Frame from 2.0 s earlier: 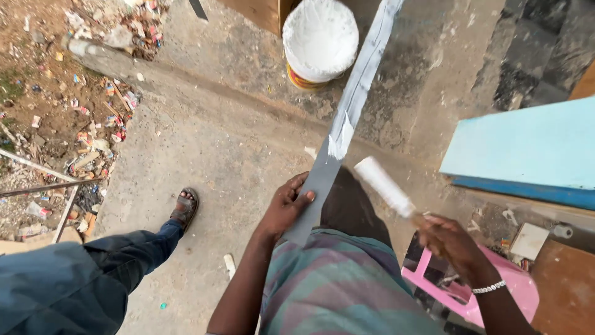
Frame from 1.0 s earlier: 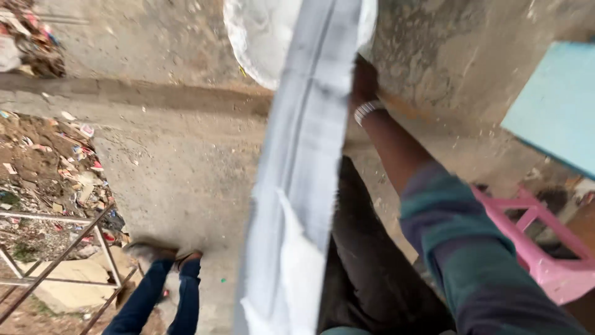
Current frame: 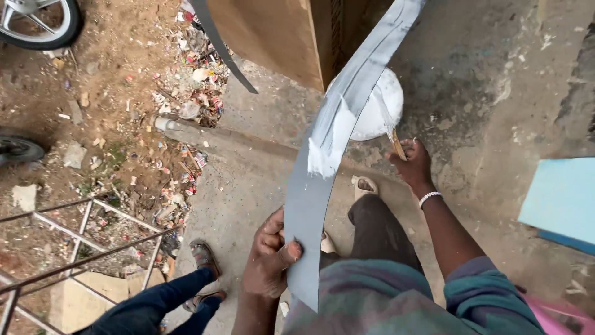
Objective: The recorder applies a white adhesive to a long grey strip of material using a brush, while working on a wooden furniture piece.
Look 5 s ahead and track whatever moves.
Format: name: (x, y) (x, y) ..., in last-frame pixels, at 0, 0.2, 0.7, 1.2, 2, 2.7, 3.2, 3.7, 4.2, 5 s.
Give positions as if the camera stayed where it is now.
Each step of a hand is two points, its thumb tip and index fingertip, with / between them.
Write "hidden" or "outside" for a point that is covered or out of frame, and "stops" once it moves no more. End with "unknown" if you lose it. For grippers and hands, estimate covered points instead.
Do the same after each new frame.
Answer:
long grey laminate strip: (333, 135) (334, 133) (328, 122) (338, 156) (326, 153) (329, 155) (330, 154) (337, 152) (333, 156) (340, 153)
wooden glue spreader stick: (396, 142) (396, 150) (402, 170) (394, 177) (399, 216) (400, 180) (388, 179) (412, 162) (382, 179) (413, 152)
left hand: (297, 242)/(300, 205) (303, 235)/(306, 198) (309, 211)/(308, 178) (318, 219)/(317, 189) (309, 218)/(312, 192) (313, 222)/(317, 192) (314, 215)/(320, 187) (318, 221)/(322, 192) (317, 215)/(323, 189) (332, 225)/(331, 194)
right hand: (390, 150)/(399, 141) (393, 150)/(393, 148) (402, 172)/(394, 171) (400, 191)/(401, 174) (415, 231)/(411, 238) (395, 183)/(391, 172) (383, 187)/(385, 168) (406, 167)/(405, 150) (378, 190)/(376, 170) (405, 153)/(402, 145)

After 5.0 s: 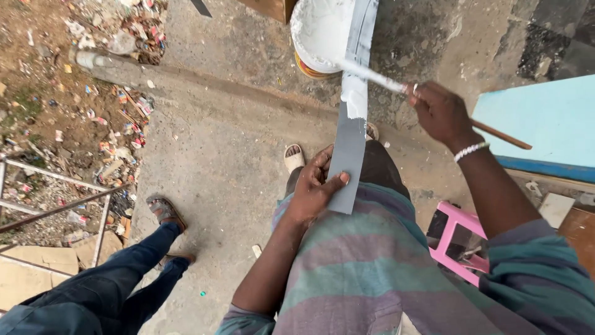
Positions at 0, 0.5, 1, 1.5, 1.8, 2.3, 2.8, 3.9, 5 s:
long grey laminate strip: (354, 98) (347, 107) (359, 109) (404, 128) (404, 122) (403, 124) (407, 120) (424, 120) (429, 120)
wooden glue spreader stick: (423, 95) (395, 167) (383, 170) (443, 201) (454, 186) (494, 246) (488, 171) (498, 193) (506, 203)
left hand: (350, 175)/(343, 145) (339, 191)/(337, 159) (348, 192)/(350, 160) (375, 95)/(418, 103) (381, 85)/(421, 80) (383, 80)/(425, 80) (390, 83)/(433, 81) (409, 90)/(443, 91) (436, 55)/(471, 65)
right hand: (415, 97)/(411, 89) (391, 174)/(391, 157) (366, 198)/(391, 168) (410, 222)/(439, 193) (442, 211)/(452, 190) (492, 242)/(497, 236) (492, 173)/(492, 163) (492, 196)/(491, 183) (495, 200)/(496, 188)

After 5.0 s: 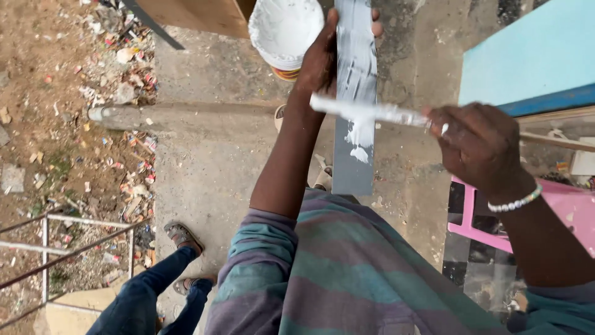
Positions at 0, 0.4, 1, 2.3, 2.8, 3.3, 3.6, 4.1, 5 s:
long grey laminate strip: (356, 74) (345, 51) (351, 82) (352, 80) (364, 67) (374, 5) outside outside outside
wooden glue spreader stick: (442, 124) (434, 196) (425, 144) (479, 154) (459, 131) (434, 174) (387, 89) (331, 54) (300, 50)
left hand: (333, 14)/(372, 14) (321, 21)/(352, 19) (326, 36)/(365, 33) (328, 36)/(366, 34) (336, 15)/(371, 15) outside outside outside outside
right hand: (432, 125)/(427, 112) (433, 207)/(426, 195) (424, 157)/(423, 143) (482, 160)/(480, 147) (451, 136)/(449, 135) (438, 181)/(427, 181) (381, 85)/(377, 96) (336, 75)/(337, 75) (365, 157)/(369, 151)

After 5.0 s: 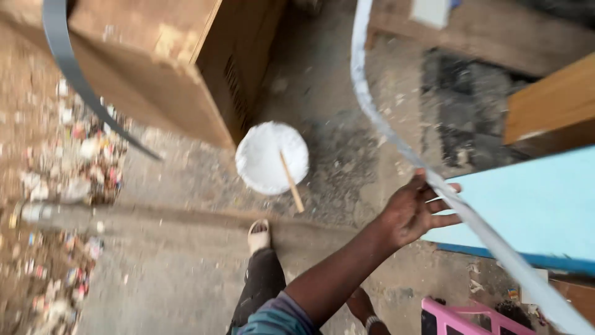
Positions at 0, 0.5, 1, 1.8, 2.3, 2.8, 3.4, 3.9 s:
long grey laminate strip: (418, 163) (460, 219) (434, 243) (442, 281) (428, 260) outside outside outside
left hand: (419, 172)/(442, 184) (498, 237)/(521, 257) (555, 262)/(582, 284) outside outside/(399, 330) (177, 289)/(183, 291) (260, 278)/(258, 282) (219, 291)/(218, 297)

